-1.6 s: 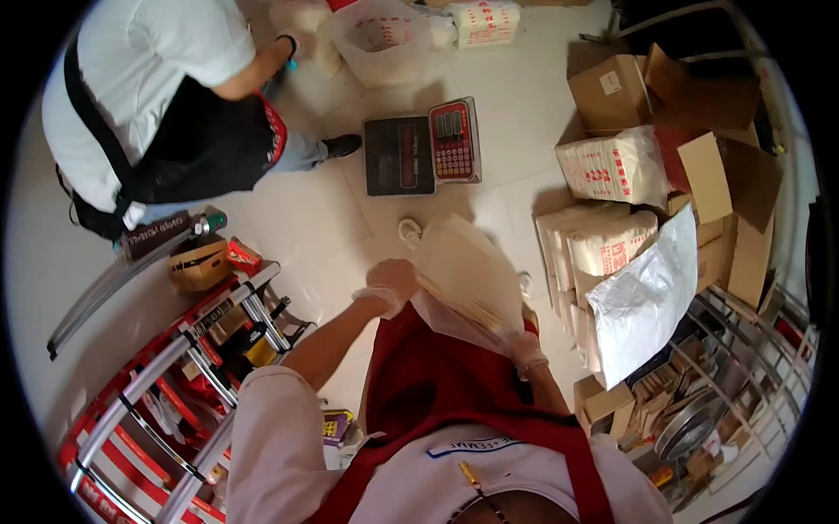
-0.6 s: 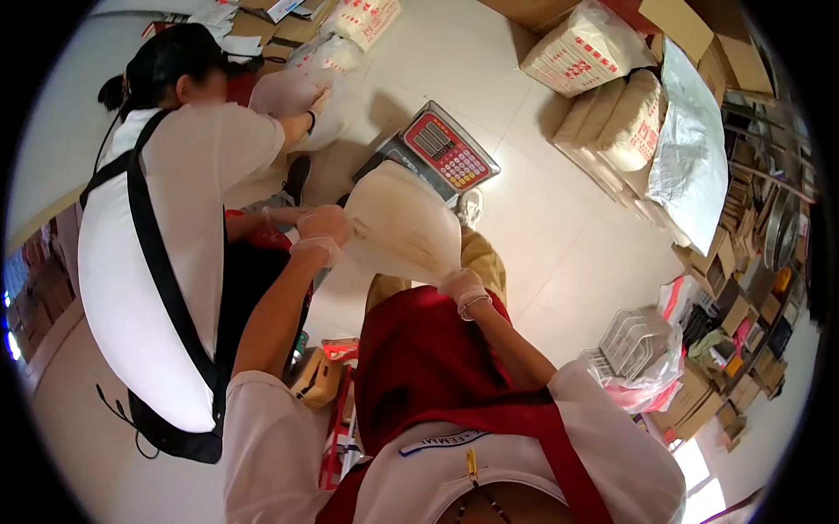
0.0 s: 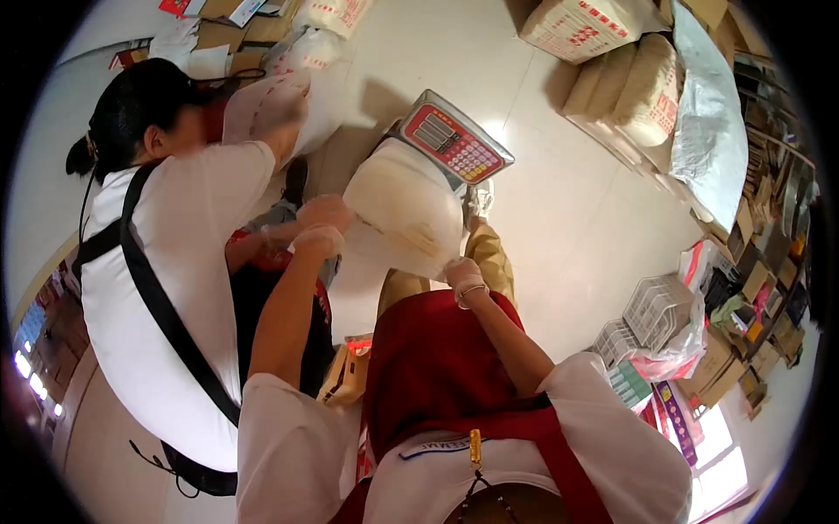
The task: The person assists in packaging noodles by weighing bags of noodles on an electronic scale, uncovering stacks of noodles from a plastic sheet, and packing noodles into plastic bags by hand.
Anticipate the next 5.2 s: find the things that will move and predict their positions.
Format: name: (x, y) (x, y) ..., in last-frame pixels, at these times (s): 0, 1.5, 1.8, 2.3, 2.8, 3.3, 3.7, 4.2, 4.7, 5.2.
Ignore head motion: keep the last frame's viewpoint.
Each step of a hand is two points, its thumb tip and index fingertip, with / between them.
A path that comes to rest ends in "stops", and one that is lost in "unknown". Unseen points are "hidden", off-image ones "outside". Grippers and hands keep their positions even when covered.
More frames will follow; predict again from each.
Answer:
translucent plastic bag of noodles: (402, 210) (399, 213) (386, 227) (384, 230) (387, 216) (400, 214) (390, 220) (381, 226) (391, 228) (391, 223)
left hand: (338, 217)/(333, 219) (363, 236)/(366, 233) (359, 253)/(363, 241) (345, 236)/(366, 220) (343, 204)/(354, 197) (354, 192)/(364, 190) (354, 192)/(358, 192) (255, 197)/(239, 208) (246, 188)/(238, 198) (342, 225)/(356, 221)
right hand: (449, 278)/(451, 279) (460, 260)/(452, 258) (445, 269)/(440, 267) (443, 271)/(440, 263) (430, 289)/(426, 281) (443, 274)/(440, 275) (448, 266)/(452, 266) (416, 237)/(429, 196) (446, 214)/(451, 204) (463, 258)/(472, 246)

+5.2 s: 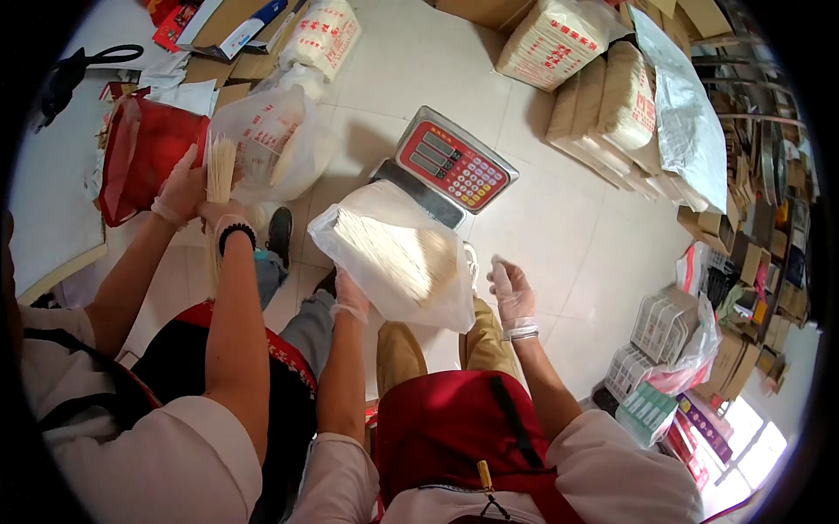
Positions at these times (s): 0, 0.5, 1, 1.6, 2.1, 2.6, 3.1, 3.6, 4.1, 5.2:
translucent plastic bag of noodles: (395, 253) (389, 258) (381, 258) (390, 255) (374, 280) (384, 252) (410, 253) (415, 255) (402, 241) (381, 260)
left hand: (338, 257)/(353, 254) (339, 264)/(357, 260) (365, 295)/(360, 280) (384, 293)/(393, 292) (401, 319)/(397, 302) (386, 398)/(393, 374) (391, 406)/(402, 389) (391, 403)/(398, 385) (384, 378)/(389, 365) (335, 271)/(344, 268)
right hand: (490, 273)/(496, 261) (455, 311)/(442, 310) (432, 332)/(433, 318) (478, 283)/(484, 256) (452, 310)/(433, 303) (419, 294)/(420, 279) (420, 289)/(420, 269) (425, 284)/(431, 265) (437, 292)/(438, 279) (454, 278)/(452, 271)

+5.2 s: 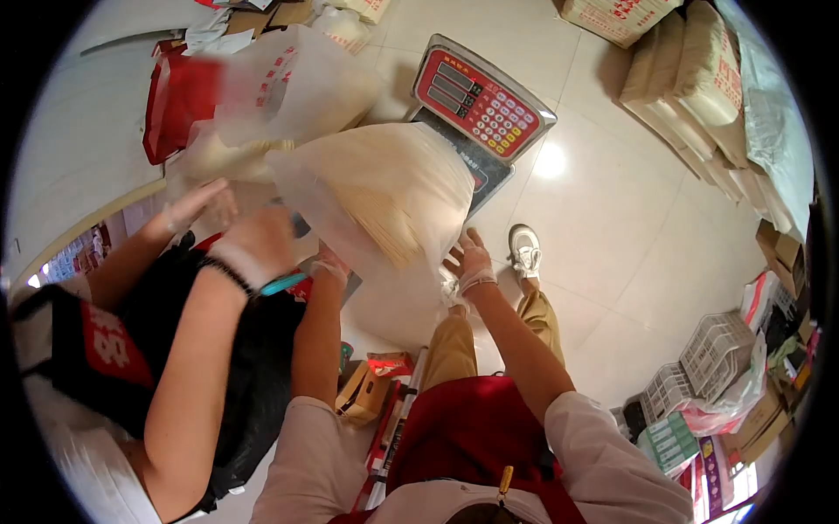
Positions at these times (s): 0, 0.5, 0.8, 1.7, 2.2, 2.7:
translucent plastic bag of noodles: (380, 203) (378, 203) (376, 198) (386, 192) (405, 183) (407, 179)
left hand: (323, 210)/(339, 208) (309, 180)/(324, 177) (309, 165)/(323, 163) (335, 113)/(359, 115) (356, 109)/(375, 106) (345, 121)/(360, 115)
right hand: (462, 236)/(468, 228) (472, 224)/(449, 220) (475, 186)/(435, 184) (468, 226)/(446, 214) (500, 235)/(483, 217) (506, 224)/(490, 208)

